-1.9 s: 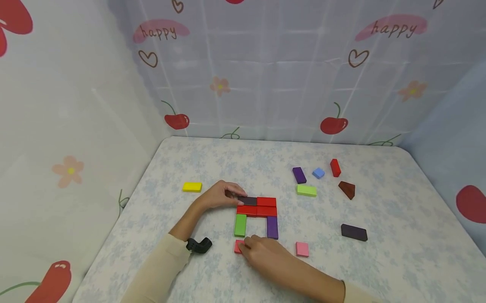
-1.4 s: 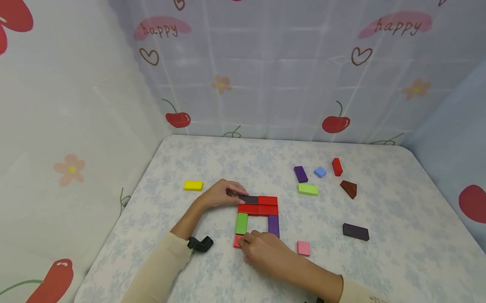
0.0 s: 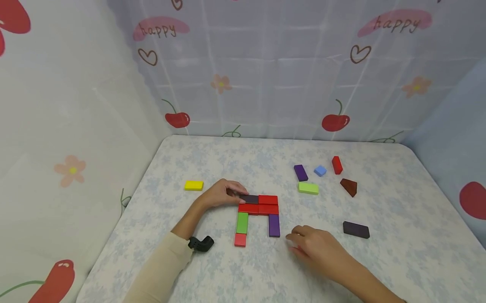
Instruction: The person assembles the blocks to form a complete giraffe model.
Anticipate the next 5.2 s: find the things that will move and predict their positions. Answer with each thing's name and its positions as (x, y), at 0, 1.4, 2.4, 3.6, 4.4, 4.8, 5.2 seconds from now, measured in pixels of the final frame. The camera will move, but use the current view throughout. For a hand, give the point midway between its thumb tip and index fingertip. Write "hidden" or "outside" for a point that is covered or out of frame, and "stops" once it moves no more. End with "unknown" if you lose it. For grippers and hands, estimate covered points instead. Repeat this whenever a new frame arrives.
pink square block: hidden (284, 250) (276, 243) stops
right hand: (290, 246) (287, 253) (280, 246) (279, 246) (303, 204) (309, 191) (311, 191)

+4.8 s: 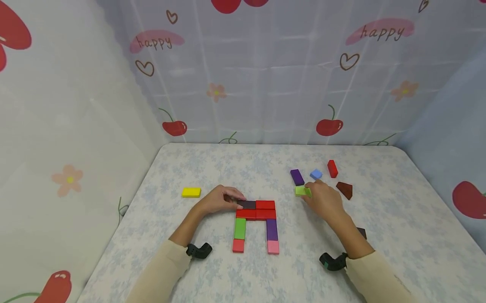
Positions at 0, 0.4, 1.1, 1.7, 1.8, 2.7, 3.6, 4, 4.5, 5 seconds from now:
light green rectangular block: (304, 191) (303, 193) (301, 194) (292, 197) (291, 198) (282, 202) stops
purple rectangular block: (297, 177) (297, 177) (297, 177) (297, 177) (297, 177) (297, 177) (298, 178) (297, 179) (294, 184) (288, 185)
right hand: (305, 194) (307, 194) (303, 196) (295, 202) (294, 203) (286, 208) (300, 182) (298, 181) (295, 183) (291, 185)

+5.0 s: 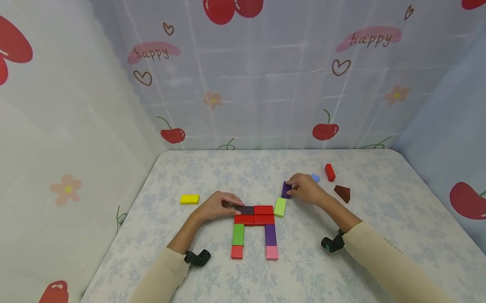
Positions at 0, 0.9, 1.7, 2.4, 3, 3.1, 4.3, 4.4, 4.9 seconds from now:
red rectangular block: (330, 173) (330, 173) (330, 173) (329, 172) (323, 169) (318, 169) (295, 179) (295, 178) (286, 176)
right hand: (289, 189) (285, 190) (301, 181) (333, 168) (326, 165) (322, 165) (298, 175) (298, 175) (291, 174)

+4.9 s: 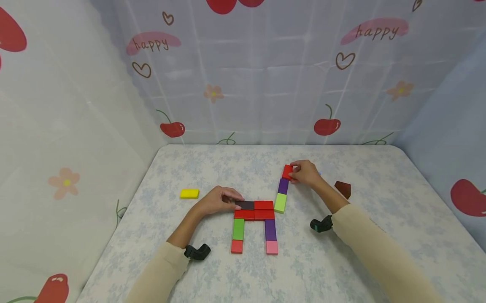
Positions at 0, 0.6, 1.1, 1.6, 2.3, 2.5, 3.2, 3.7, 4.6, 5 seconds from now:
black rectangular block: (351, 232) (351, 232) (351, 232) (351, 232) (351, 232) (351, 232) (345, 236) (343, 234) (314, 186) (302, 166)
right hand: (292, 170) (290, 171) (290, 171) (294, 171) (331, 208) (343, 220) (345, 234) (343, 235) (318, 188) (305, 168)

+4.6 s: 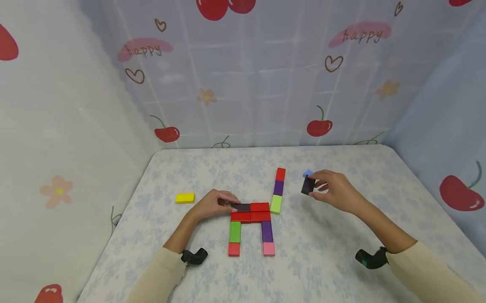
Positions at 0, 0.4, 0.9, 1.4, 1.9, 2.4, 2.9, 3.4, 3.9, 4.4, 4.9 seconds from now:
black rectangular block: (308, 185) (296, 166) (293, 164) (291, 163) (287, 162) (286, 162) (282, 162) stops
right hand: (312, 187) (299, 168) (295, 165) (293, 161) (291, 159) (290, 159) (285, 159) (285, 158) (294, 159) (307, 169) (307, 171)

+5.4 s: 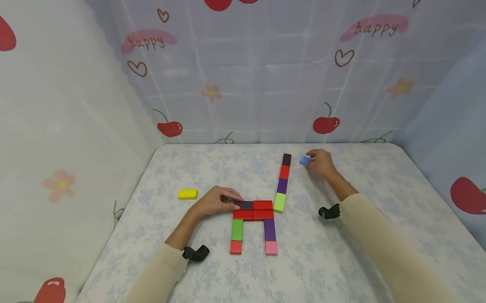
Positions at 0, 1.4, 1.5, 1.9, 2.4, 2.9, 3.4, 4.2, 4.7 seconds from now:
small blue square block: (305, 160) (293, 151) (292, 150) (288, 151) stops
right hand: (310, 159) (298, 149) (298, 149) (295, 150) (294, 151) (299, 147) (320, 151) (343, 181) (347, 188)

